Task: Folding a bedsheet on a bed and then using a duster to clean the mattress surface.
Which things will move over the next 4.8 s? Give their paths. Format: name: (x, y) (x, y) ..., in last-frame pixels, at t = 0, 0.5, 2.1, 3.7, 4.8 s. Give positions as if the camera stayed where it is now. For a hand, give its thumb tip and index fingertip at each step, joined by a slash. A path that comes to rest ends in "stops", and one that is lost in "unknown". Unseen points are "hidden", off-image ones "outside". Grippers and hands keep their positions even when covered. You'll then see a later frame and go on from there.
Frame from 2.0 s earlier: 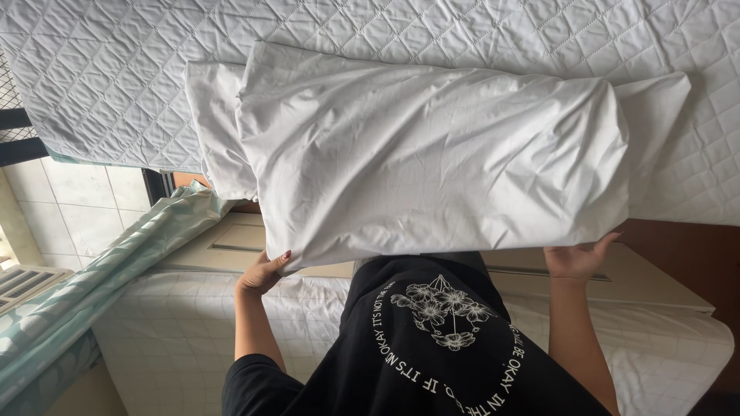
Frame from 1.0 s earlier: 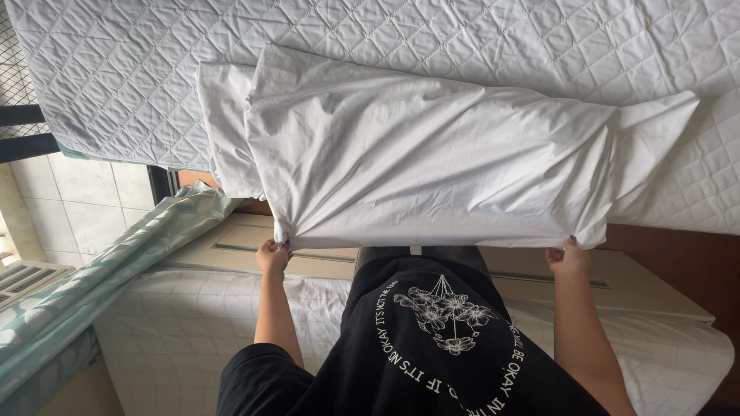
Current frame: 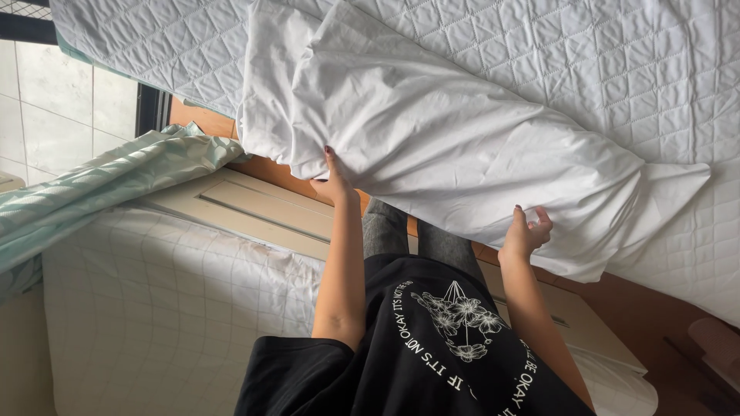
white bedsheet: (445, 150) (438, 147) (463, 144) outside (534, 148)
left hand: (328, 149)/(319, 161) (316, 150)/(313, 147) (285, 137)/(287, 125) (417, 97)/(447, 85) (397, 214)/(386, 173)
right hand: (517, 208)/(538, 209) (441, 199)/(444, 190) (552, 211)/(543, 198) outside (492, 222)/(513, 205)

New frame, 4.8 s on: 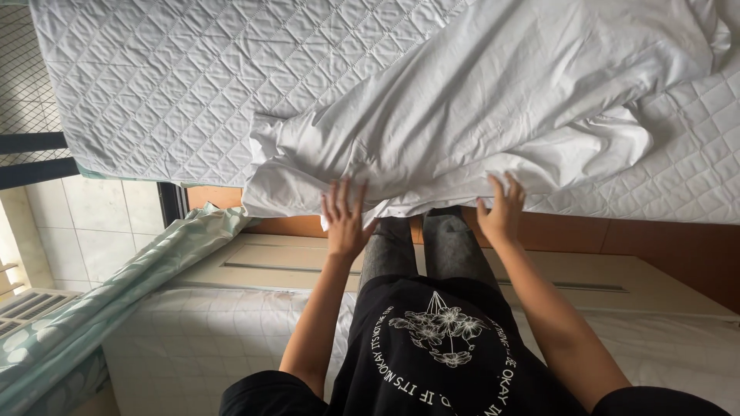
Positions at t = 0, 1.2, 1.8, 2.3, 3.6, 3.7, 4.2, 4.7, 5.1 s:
white bedsheet: (486, 116) (477, 125) (468, 120) (469, 103) (455, 89) (450, 90) (440, 89) (431, 76) (433, 87)
left hand: (380, 218)/(353, 183) (331, 228)/(337, 223) (307, 203)/(312, 194) (270, 199)/(270, 179) (279, 86)/(260, 76) (279, 86)/(270, 86) (236, 99)/(226, 102) (301, 101)/(303, 98) (306, 136)/(327, 131)
right hand: (481, 199)/(492, 176) (636, 172)/(632, 171) (599, 87)/(589, 104) (736, 22)/outside (481, 62)/(494, 31) (463, 57)/(473, 25) (515, 35)/(522, 19) (487, 42)/(491, 38) (507, 56)/(504, 50)

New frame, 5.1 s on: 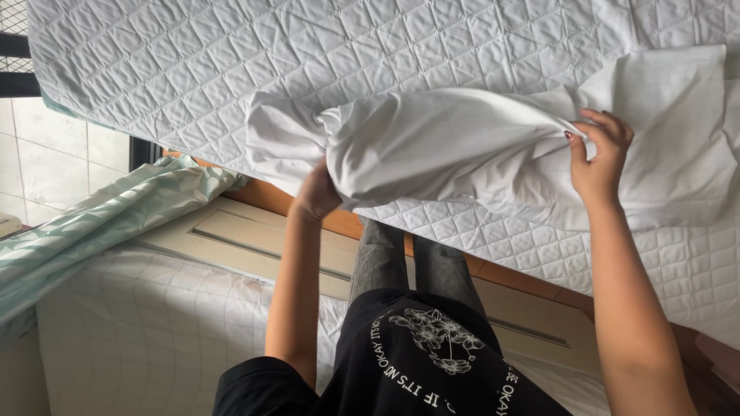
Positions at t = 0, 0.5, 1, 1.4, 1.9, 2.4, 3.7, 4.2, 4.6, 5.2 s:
white bedsheet: (486, 144) (472, 131) (469, 139) (475, 146) (476, 146) (472, 149) (487, 137) (527, 141) (520, 141) (550, 150)
left hand: (333, 151)/(356, 148) (230, 97)/(236, 99) (229, 149)/(235, 146) (251, 147)/(256, 158) (217, 134)/(235, 128) (250, 197)/(244, 203) (296, 83)/(291, 92) (389, 131)/(373, 101) (462, 121)/(437, 86) (571, 141)/(577, 111)
right hand: (570, 138)/(571, 131) (546, 104)/(578, 74) (495, 204)/(488, 199) (481, 218)/(486, 210) (504, 232)/(511, 225) (487, 219)/(493, 224) (738, 79)/outside outside/(734, 150) outside (734, 89)/(722, 91)

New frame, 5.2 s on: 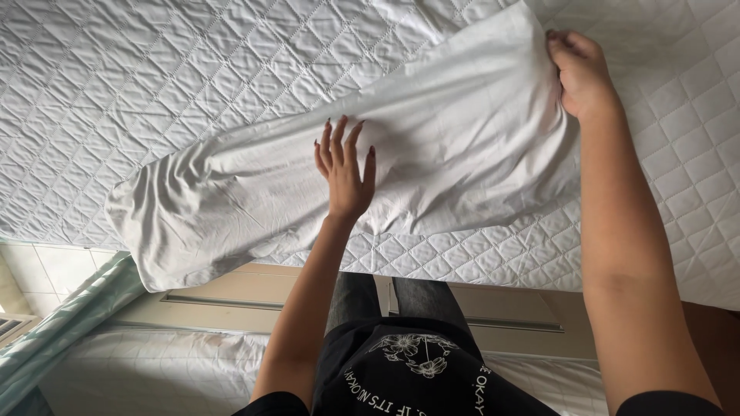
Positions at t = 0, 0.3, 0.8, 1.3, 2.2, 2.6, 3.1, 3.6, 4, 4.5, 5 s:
white bedsheet: (370, 162) (359, 157) (356, 153) (343, 186) outside (274, 157) (303, 206) (284, 216) (272, 251) (285, 225) (299, 206)
left hand: (372, 152)/(359, 123) (351, 175)/(322, 147) (300, 139)/(274, 111) (327, 169)/(321, 150) outside (260, 260)/(264, 257) (261, 294)/(268, 283) (227, 205)/(213, 199) (212, 317)/(212, 289) (207, 207)/(228, 199) (233, 225)/(226, 204)
right hand: (550, 39)/(542, 44) (610, 70)/(617, 58) (417, 218)/(431, 225) (358, 232)/(357, 225) unknown

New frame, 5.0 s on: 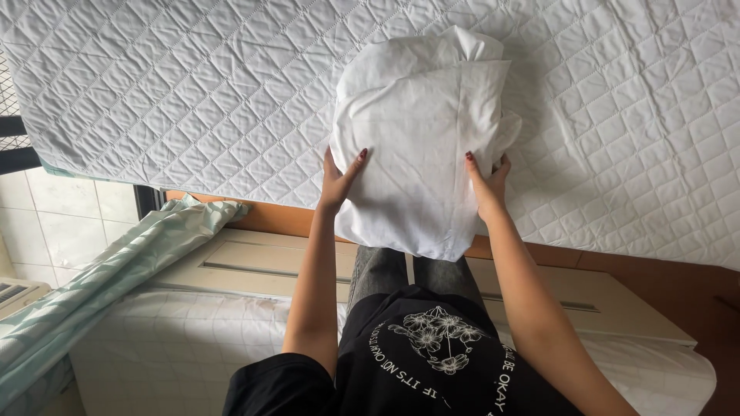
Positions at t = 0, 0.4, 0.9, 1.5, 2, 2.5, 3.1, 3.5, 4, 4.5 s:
white bedsheet: (419, 144) (419, 152) (443, 67) (421, 165) (416, 165) (412, 157) (414, 153) (409, 148) (407, 150) (401, 163)
left hand: (360, 156)/(339, 142) (357, 147)/(359, 135) (338, 126)/(333, 110) (363, 193)/(336, 180) (376, 166)/(361, 164) (361, 136)/(355, 146) (396, 145)/(380, 121) (405, 130)/(396, 102) (400, 130)/(389, 101) (393, 211)/(372, 224)
right hand: (470, 155)/(504, 149) (489, 148)/(481, 139) (514, 132)/(524, 109) (478, 193)/(512, 169) (470, 157)/(486, 150) (463, 131)/(480, 138) (442, 142)/(461, 111) (416, 136)/(422, 106) (415, 134)/(423, 99) (404, 149)/(410, 96)

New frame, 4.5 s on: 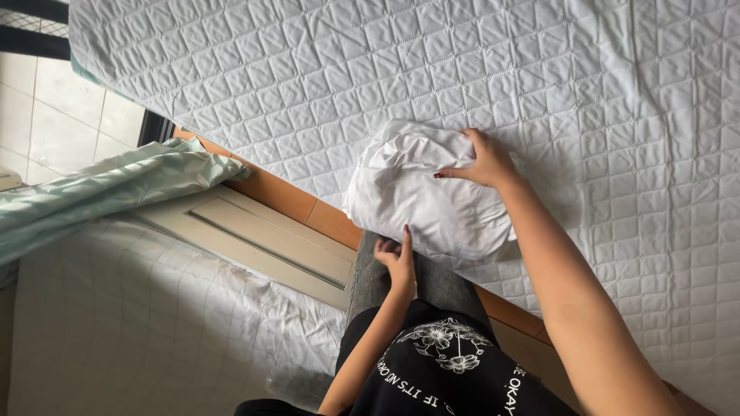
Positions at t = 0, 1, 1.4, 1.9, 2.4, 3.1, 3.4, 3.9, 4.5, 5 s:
white bedsheet: (430, 191) (606, 357) outside outside outside outside outside outside outside outside
left hand: (405, 233)/(378, 237) (569, 359)/(559, 307) outside/(644, 397) outside outside outside outside outside outside outside
right hand: (441, 179)/(463, 132) (628, 411)/(618, 362) outside outside outside outside outside outside outside outside

